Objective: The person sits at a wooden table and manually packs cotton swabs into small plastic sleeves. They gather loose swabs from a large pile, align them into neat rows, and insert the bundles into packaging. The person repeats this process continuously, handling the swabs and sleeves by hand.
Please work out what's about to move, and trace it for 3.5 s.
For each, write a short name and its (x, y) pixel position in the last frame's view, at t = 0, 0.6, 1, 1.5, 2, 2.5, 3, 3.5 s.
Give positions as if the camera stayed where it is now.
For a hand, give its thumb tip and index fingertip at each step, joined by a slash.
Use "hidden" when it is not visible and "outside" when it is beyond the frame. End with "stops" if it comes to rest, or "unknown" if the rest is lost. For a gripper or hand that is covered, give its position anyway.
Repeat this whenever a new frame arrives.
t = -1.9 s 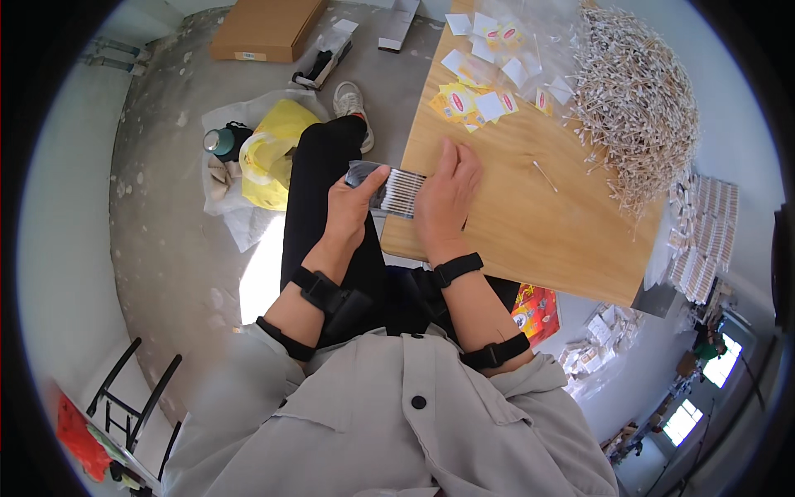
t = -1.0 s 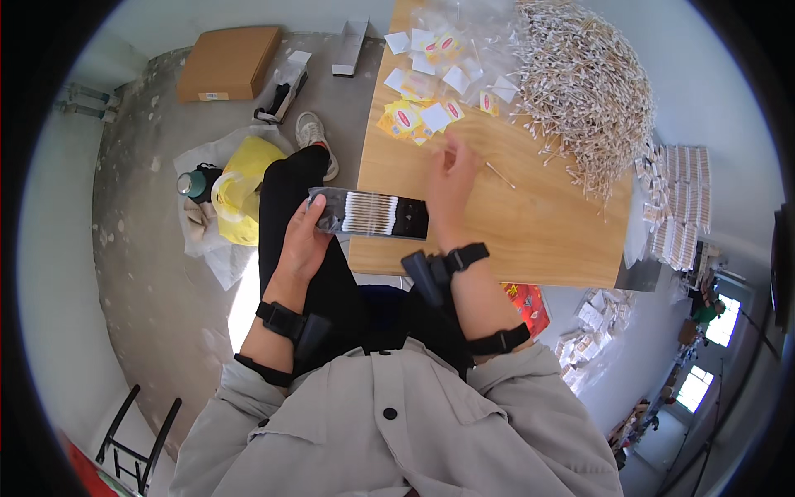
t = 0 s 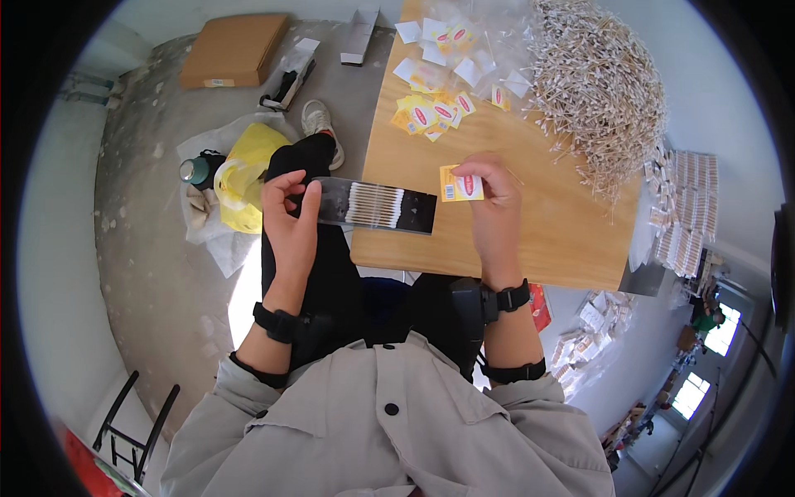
yellow and white label card: (461, 183) (382, 255) (397, 216) (394, 210) (380, 204) (378, 204) (368, 203) (371, 205)
left hand: (314, 187)/(298, 175) (376, 252)/(366, 254) (329, 216)/(324, 211) (333, 193)/(328, 184) (333, 188)/(329, 180) (342, 178)/(336, 189) (341, 178)/(334, 188) (325, 203)/(307, 178)
right hand: (462, 186)/(454, 169) (391, 251)/(393, 246) (411, 220)/(412, 214) (407, 213)/(418, 199) (392, 209)/(408, 191) (408, 191)/(418, 165) (394, 190)/(402, 162) (512, 184)/(529, 173)

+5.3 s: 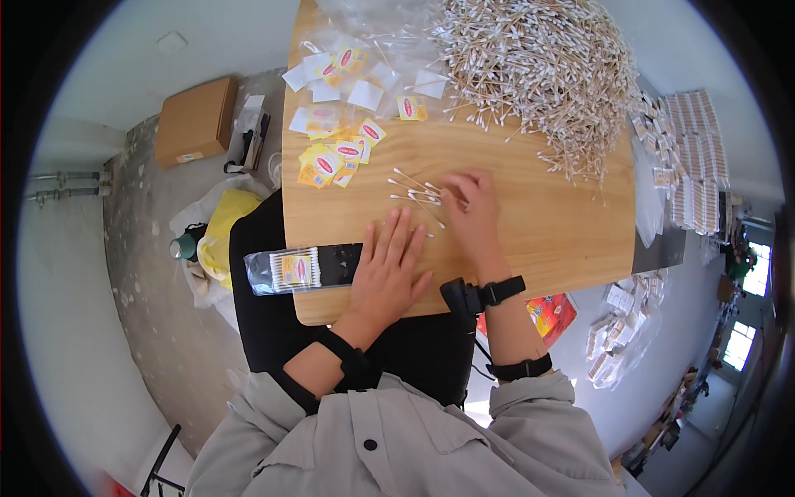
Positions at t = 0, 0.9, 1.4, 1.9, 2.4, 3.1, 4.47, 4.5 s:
row of cotton swabs: (417, 195) (412, 219) (413, 218) (410, 219) (416, 218) (421, 228) (411, 229) (410, 230)
left hand: (427, 273)/(421, 226) (425, 275)/(421, 226) (425, 273)/(415, 221) (423, 275)/(418, 222) (423, 268)/(412, 196) (423, 270)/(411, 207) (415, 268)/(397, 204) (414, 269)/(398, 206)
right hand: (443, 190)/(443, 179) (498, 137)/(505, 134) (439, 191)/(441, 185) (423, 187)/(424, 179) (439, 232)/(444, 219) (469, 220)/(465, 198) (456, 221)/(445, 195) (448, 222)/(437, 196)

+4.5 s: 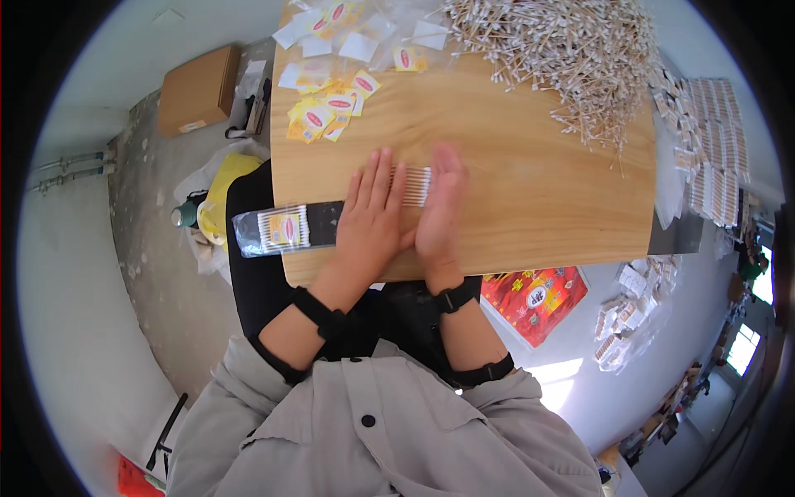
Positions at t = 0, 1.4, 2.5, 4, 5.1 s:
row of cotton swabs: (409, 186) hidden hidden (389, 197) (393, 201)
right hand: (449, 179)/(439, 151) (440, 146)/(451, 128) (415, 125)/(423, 115) (446, 165)/(429, 138) (442, 155)/(429, 138)

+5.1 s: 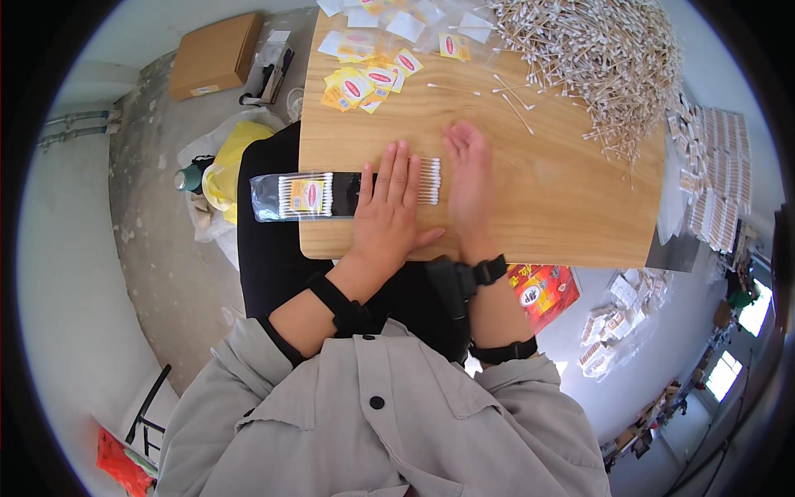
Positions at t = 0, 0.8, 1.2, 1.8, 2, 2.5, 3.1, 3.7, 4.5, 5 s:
clear plastic sleeve: (277, 196) (277, 196) (277, 196) (277, 196) (277, 196) (277, 196) (286, 192) (295, 191) stops
row of cotton swabs: (304, 195) (304, 195) (304, 195) (304, 195) (304, 195) (304, 195) (317, 191) stops
yellow and white label card: (307, 195) (307, 195) (307, 195) (307, 195) (307, 195) (307, 195) (317, 191) stops
row of cotton swabs: (416, 181) (373, 194) (372, 193) (365, 194) (366, 193) (368, 192) (362, 191) (363, 192) (341, 192) (353, 191)
left hand: (436, 231)/(413, 156) (400, 239)/(366, 167) (393, 232)/(367, 167) (362, 219)/(349, 165) (382, 236)/(357, 170) (388, 245)/(357, 171) (274, 172)/(276, 171) (285, 172)/(294, 176) stops
right hand: (474, 142)/(460, 125) (423, 171)/(435, 145) (396, 165)/(403, 130) (398, 161)/(399, 130) (398, 161)/(398, 128) (395, 158)/(399, 127) (392, 155)/(394, 129) (394, 156)/(395, 129) (359, 157)/(359, 127) (388, 178)/(395, 158)

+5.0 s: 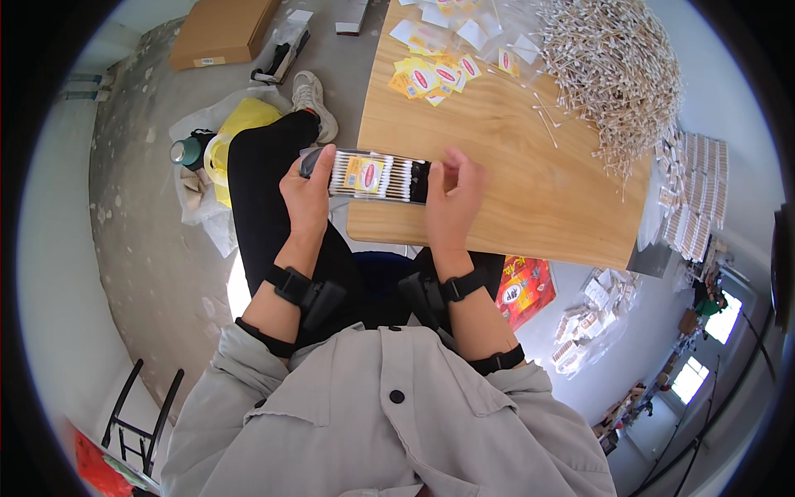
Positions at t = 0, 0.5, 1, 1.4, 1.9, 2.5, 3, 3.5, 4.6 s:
flat black loading tray: (375, 176) (376, 178) (375, 176) (372, 178) (378, 181) (408, 173) (431, 168) stops
row of cotton swabs: hidden hidden hidden hidden hidden hidden (513, 134) (502, 123) (503, 158)
left hand: (329, 147)/(332, 153) (331, 148)/(333, 154) (328, 148)/(334, 158) (329, 149)/(336, 162) (330, 155)/(333, 163) (351, 168)/(345, 134) (503, 135)/(506, 84) (495, 135)/(494, 80) (502, 214)/(518, 155)
right hand: (436, 170)/(446, 153) (418, 164)/(430, 152) (439, 163)/(448, 142) (416, 166)/(423, 139) (387, 164)/(401, 140) (544, 151)/(556, 140) (539, 118)/(545, 111) (525, 125)/(532, 116) (523, 142)/(522, 141)

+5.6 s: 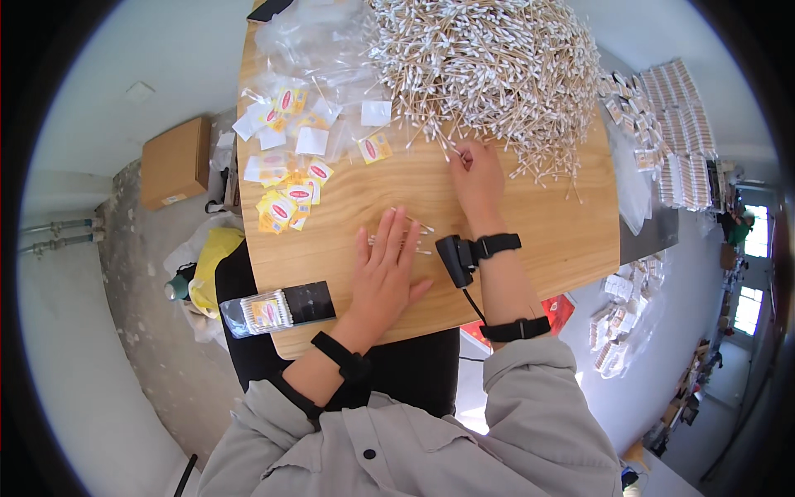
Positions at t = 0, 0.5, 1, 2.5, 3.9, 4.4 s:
row of cotton swabs: (402, 240) (403, 253) (406, 246) (412, 252) (421, 250) (414, 254)
left hand: (426, 280)/(413, 222) (425, 293)/(413, 239) (425, 293)/(413, 239) (422, 286)/(414, 225) (418, 306)/(409, 229) (406, 300)/(397, 219)
right hand: (451, 157)/(459, 156) (470, 177)/(471, 174) (447, 214)/(449, 206) (466, 208)/(468, 202) (437, 198)/(442, 193) (452, 238)/(442, 214)

